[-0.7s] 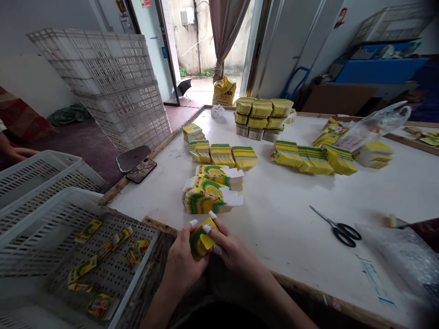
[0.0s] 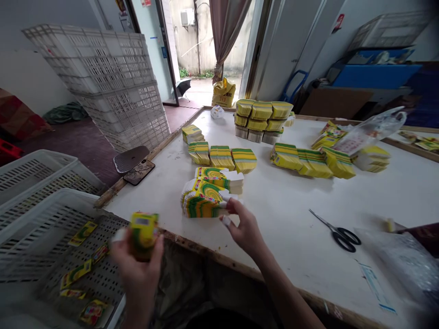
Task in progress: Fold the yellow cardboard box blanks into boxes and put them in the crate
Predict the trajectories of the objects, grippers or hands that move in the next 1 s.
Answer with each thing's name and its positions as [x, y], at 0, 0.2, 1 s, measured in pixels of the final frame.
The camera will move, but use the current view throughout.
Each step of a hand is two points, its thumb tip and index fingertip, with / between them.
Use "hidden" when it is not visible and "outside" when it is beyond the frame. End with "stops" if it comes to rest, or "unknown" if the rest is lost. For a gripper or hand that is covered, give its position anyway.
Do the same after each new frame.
folded yellow-green cardboard box: [143, 234] [119, 240] [105, 280]
flat yellow box blank: [209, 194] [208, 192] [182, 241]
left hand: [174, 238]/[148, 225] [147, 238]/[97, 237] unknown
right hand: [220, 219]/[221, 200] [225, 204]/[221, 191] [189, 263]/[193, 237]

